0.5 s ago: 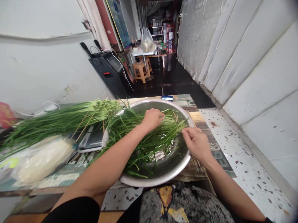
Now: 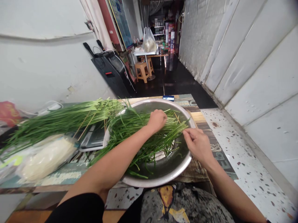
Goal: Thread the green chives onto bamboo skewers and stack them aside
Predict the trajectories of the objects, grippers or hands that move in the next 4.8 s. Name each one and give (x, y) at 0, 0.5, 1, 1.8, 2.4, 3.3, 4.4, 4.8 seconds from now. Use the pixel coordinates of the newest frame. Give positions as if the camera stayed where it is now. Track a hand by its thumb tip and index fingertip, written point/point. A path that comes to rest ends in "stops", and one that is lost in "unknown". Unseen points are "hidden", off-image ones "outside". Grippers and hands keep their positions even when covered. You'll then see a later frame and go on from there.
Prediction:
green chive stalk: (148, 124) (152, 121) (154, 122) stops
left hand: (166, 119)/(167, 120) (173, 112)/(175, 110) (173, 115)/(176, 114) stops

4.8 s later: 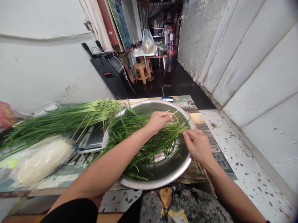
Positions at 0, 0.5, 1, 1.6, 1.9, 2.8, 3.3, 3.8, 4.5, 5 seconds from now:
green chive stalk: hidden hidden hidden (148, 126) (153, 123) (153, 122) (153, 123) (154, 123) hidden hidden
left hand: (173, 116)/(175, 115) (173, 118)/(175, 116) (170, 122)/(176, 122) (163, 122)/(165, 122) (171, 117)/(173, 117) (171, 116)/(171, 116) (172, 117)/(172, 116) (172, 117)/(174, 117) (164, 119)/(165, 120) (164, 123)/(164, 125)

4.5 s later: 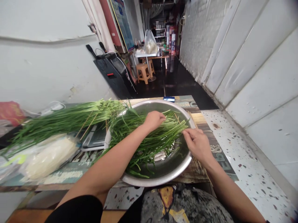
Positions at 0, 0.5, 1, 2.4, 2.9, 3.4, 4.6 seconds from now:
green chive stalk: hidden (149, 125) (154, 122) (158, 127) hidden hidden hidden
left hand: (165, 119)/(166, 119) (165, 122)/(165, 124) (170, 117)/(173, 114) (176, 124)/(181, 123) (164, 124)/(164, 124) (167, 116)/(168, 118) (173, 115)/(172, 116)

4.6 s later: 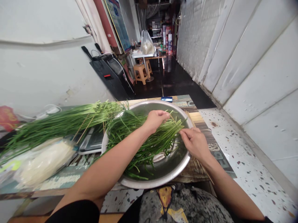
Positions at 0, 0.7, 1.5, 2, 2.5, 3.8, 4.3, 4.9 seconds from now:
left hand: (171, 115)/(170, 116) (171, 115)/(172, 117) (161, 124)/(160, 125) (170, 117)/(170, 115) (171, 117)/(170, 116) (174, 123)/(177, 121) (162, 128)/(162, 128) (166, 117)/(168, 116)

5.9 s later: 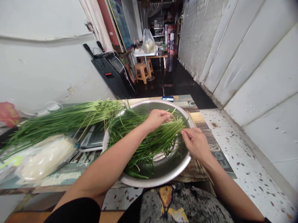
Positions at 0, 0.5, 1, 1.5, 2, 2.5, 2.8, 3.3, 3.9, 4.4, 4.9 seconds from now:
left hand: (170, 116)/(173, 117) (172, 118)/(175, 118) (165, 123)/(165, 122) (168, 117)/(170, 116) (172, 117)/(172, 115) (172, 118)/(172, 115) (172, 117)/(171, 115) (172, 117)/(171, 115) (171, 121)/(175, 119) (168, 125)/(170, 124) (170, 116)/(170, 115)

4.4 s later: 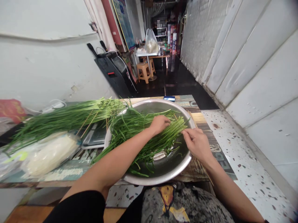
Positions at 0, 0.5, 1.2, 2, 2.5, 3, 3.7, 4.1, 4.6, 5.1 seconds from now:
left hand: (169, 124)/(171, 124) (171, 116)/(171, 115) (173, 117)/(173, 114) (173, 117)/(173, 114) (173, 117)/(173, 114) (173, 117)/(173, 115) (163, 117)/(167, 117) (166, 126)/(169, 125) (169, 124)/(171, 124) (166, 117)/(168, 116)

